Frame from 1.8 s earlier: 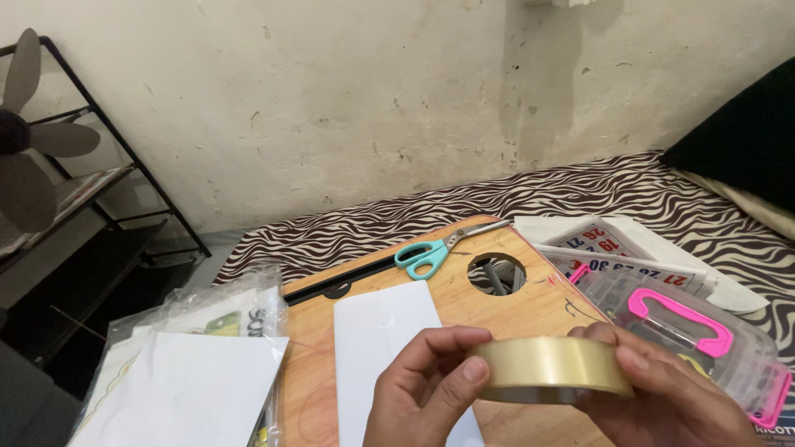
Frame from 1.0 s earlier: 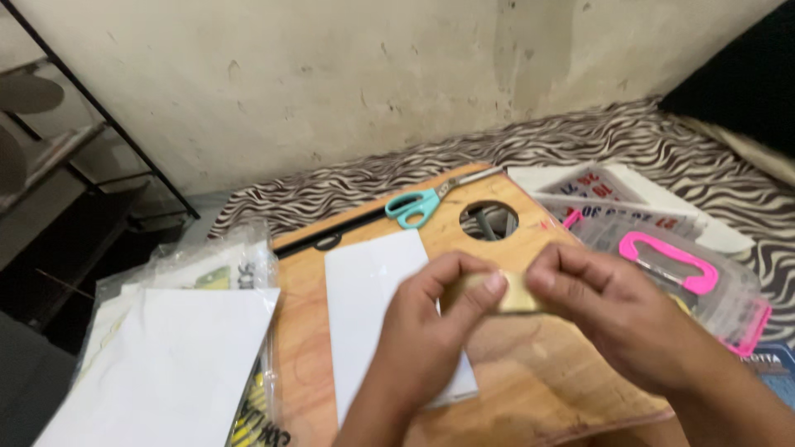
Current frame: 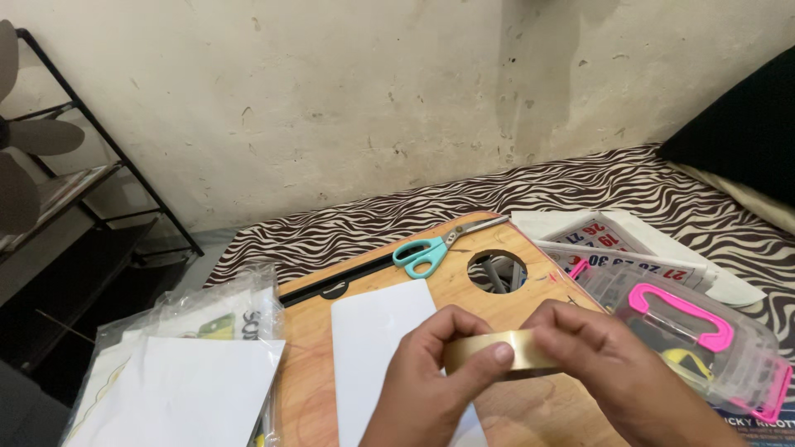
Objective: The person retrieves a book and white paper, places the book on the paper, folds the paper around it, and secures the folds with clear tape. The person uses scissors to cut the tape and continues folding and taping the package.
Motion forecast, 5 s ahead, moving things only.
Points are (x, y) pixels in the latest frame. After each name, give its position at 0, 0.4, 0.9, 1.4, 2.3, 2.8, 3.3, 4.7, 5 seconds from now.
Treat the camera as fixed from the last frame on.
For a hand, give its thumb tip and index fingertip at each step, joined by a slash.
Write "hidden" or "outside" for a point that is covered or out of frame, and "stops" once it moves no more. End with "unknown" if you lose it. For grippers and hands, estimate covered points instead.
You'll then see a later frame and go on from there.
roll of clear tape: (509, 354) (540, 344) (518, 359) (533, 382) (555, 389) (556, 373) (565, 368) (554, 321) (556, 326)
left hand: (503, 347)/(490, 344) (489, 340)/(496, 333) (500, 351)/(500, 352) (516, 355)/(512, 364) (549, 368)/(532, 371) (549, 349)/(532, 361) (559, 346)/(545, 356) (511, 315)/(499, 313) (507, 312)/(494, 311)
right hand: (540, 333)/(537, 347) (600, 308)/(563, 333) (557, 333)/(539, 342) (554, 368)/(553, 364) (562, 369)/(565, 369) (573, 360)/(555, 350) (574, 363)/(561, 347) (546, 370)/(551, 329) (544, 370)/(551, 325)

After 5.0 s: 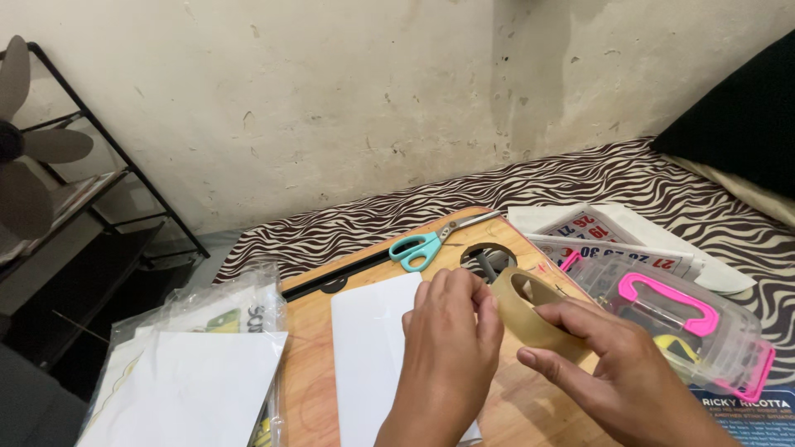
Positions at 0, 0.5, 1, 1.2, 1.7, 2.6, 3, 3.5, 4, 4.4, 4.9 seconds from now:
roll of clear tape: (542, 315) (472, 297) (381, 244) (385, 256) (443, 277) (493, 316) (495, 311) (523, 316) (524, 323) (500, 332) (501, 329)
turquoise-handled scissors: (431, 241) (431, 241) (418, 244) (421, 231) (588, 244) (580, 329) (597, 304) (546, 236) (544, 263) (587, 280) (631, 279)
left hand: (493, 302)/(481, 302) (423, 223)/(420, 231) (342, 188)/(335, 197) (350, 203)/(341, 212) (423, 220)/(412, 227) (483, 257)/(472, 262) (483, 258)/(470, 259) (494, 241)/(483, 246) (493, 247)/(482, 247) (494, 257)/(482, 260) (480, 254)/(474, 253)
right hand: (533, 359)/(540, 316) (505, 259)/(483, 253) (428, 252)/(413, 244) (431, 244)/(422, 230) (625, 250)/(617, 236) (605, 366)/(607, 343) (615, 325)/(607, 327) (505, 282)/(497, 264) (508, 307)/(503, 298) (573, 320)/(575, 309) (625, 327)/(635, 294)

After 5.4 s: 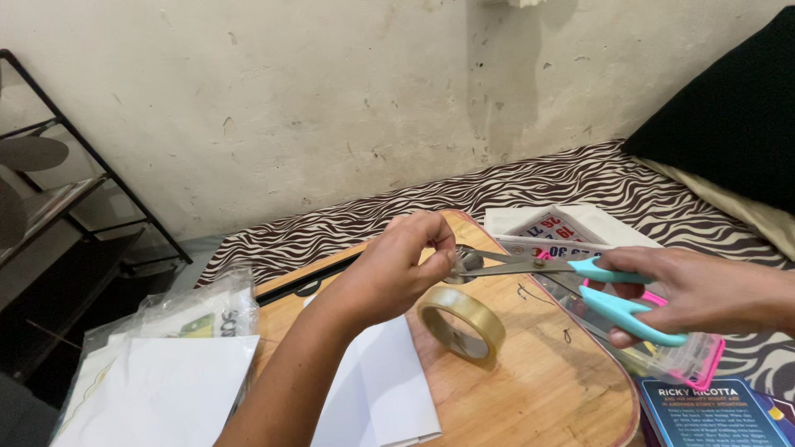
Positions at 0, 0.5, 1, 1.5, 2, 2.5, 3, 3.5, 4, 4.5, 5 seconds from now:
roll of clear tape: (461, 325) (467, 335) (473, 332) (483, 339) (505, 344) (500, 360) (501, 362) (470, 345) stops
turquoise-handled scissors: (581, 279) (564, 276) (566, 279) (571, 277) (574, 314) (539, 312) (543, 331) stops
small strip of clear tape: hidden hidden hidden (451, 264) (470, 271) (466, 276) (479, 271) (503, 235) (438, 285) (375, 336) (396, 368)
left hand: (454, 257)/(443, 256) (453, 265)/(448, 258) (453, 262)/(445, 258) (453, 257)/(444, 253) (475, 320)/(463, 271) (473, 328)/(457, 277) (477, 329)/(462, 280) (456, 327)/(436, 258) (381, 380)/(380, 350) outside/(384, 397) (390, 430)/(382, 394)
right hand: (597, 346)/(593, 287) (591, 325)/(595, 288) (612, 322)/(601, 300) (612, 329)/(614, 298) (588, 347)/(607, 333) (552, 351)/(576, 337) (485, 275)/(500, 277) (514, 237)/(519, 239) (447, 281)/(447, 293) (379, 342)/(390, 340) (404, 365)/(409, 372)

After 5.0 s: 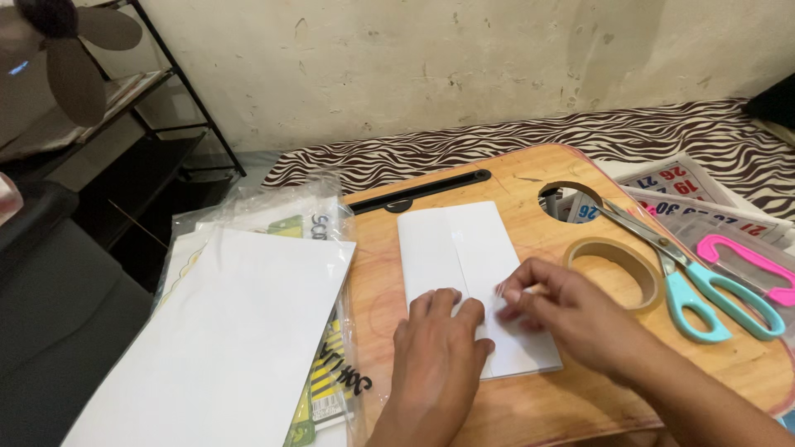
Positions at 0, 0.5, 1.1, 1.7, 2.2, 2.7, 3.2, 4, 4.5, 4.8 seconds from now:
roll of clear tape: (612, 279) (612, 279) (612, 279) (612, 279) (612, 279) (612, 279) (612, 279) (605, 271) (625, 244) (626, 236)
book wrapped in white paper: (470, 283) (470, 283) (470, 283) (470, 283) (470, 283) (470, 283) (470, 283) (458, 284) (466, 259) (467, 257)
small strip of clear tape: (496, 294) (476, 294) (474, 301) (470, 306) (472, 305) (479, 315) hidden hidden hidden hidden
left hand: (485, 352)/(477, 318) (490, 352)/(472, 322) (492, 349)/(478, 324) (492, 350)/(477, 325) (490, 348)/(478, 317) (489, 361)/(479, 315) (489, 342)/(483, 314) (479, 299)/(478, 279) (439, 317)/(469, 296) (422, 288)/(444, 279)
right hand: (508, 292)/(507, 301) (482, 283)/(500, 293) (476, 294)/(494, 299) (478, 299)/(494, 300) (480, 303)/(512, 300) (481, 313)/(507, 303) (512, 315)/(509, 296) (547, 318)/(554, 288) (575, 266)/(582, 257) (571, 262)/(571, 248)

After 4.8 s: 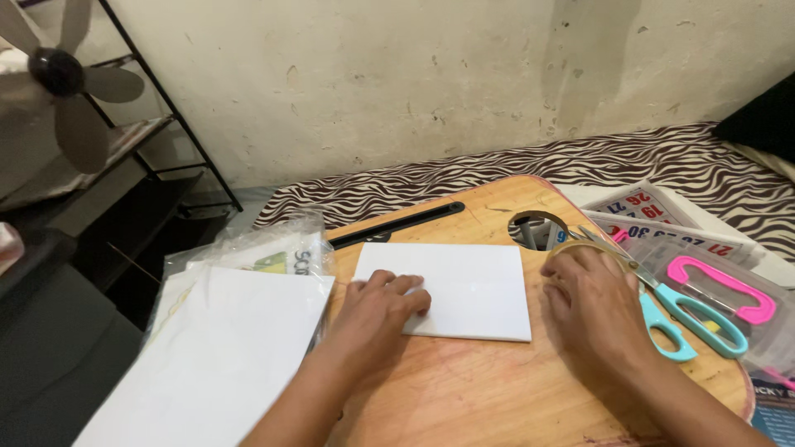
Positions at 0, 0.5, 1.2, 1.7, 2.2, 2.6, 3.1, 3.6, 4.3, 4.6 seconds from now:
book wrapped in white paper: (445, 291) (442, 288) (448, 295) (450, 292) (452, 290) (450, 290) (452, 291) (451, 292) (488, 289) (487, 290)
left hand: (403, 322)/(425, 312) (462, 358)/(475, 327) (488, 373)/(466, 328) (484, 368)/(468, 329) (482, 369)/(471, 337) (477, 385)/(471, 344) (484, 384)/(471, 336) (465, 380)/(476, 331) (405, 345)/(444, 333) (406, 346)/(442, 332)
right hand: (546, 291)/(545, 277) (525, 382)/(503, 354) (508, 394)/(509, 370) (497, 380)/(501, 372) (491, 373)/(499, 367) (492, 374)/(494, 351) (511, 374)/(506, 367) (541, 333)/(524, 319) (538, 385)/(516, 363) (570, 399)/(518, 366)

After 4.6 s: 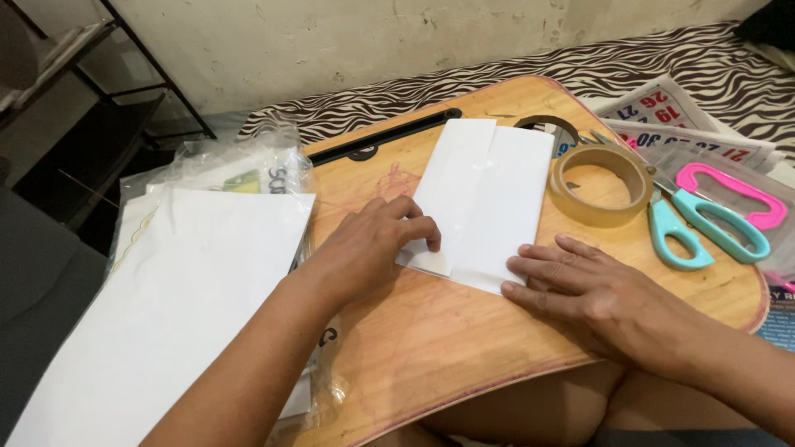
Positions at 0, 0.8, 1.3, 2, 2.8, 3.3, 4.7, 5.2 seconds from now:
book wrapped in white paper: (479, 201) (477, 203) (486, 203) (482, 200) (486, 200) (488, 204) (464, 208) (467, 205)
small strip of clear tape: (457, 231) hidden hidden hidden hidden hidden hidden (465, 249)
left hand: (391, 265)/(430, 250) (487, 316)/(492, 293) (518, 323)/(505, 306) (520, 307)/(508, 270) (509, 293)/(503, 291) (510, 302)/(503, 281) (402, 287)/(410, 277) (434, 278)/(413, 274)
right hand: (562, 312)/(509, 281) (548, 306)/(520, 290) (563, 322)/(524, 298) (533, 299)/(524, 280) (525, 302)/(529, 284) (527, 302)/(529, 288) (548, 285)/(533, 269) (546, 285)/(537, 270)

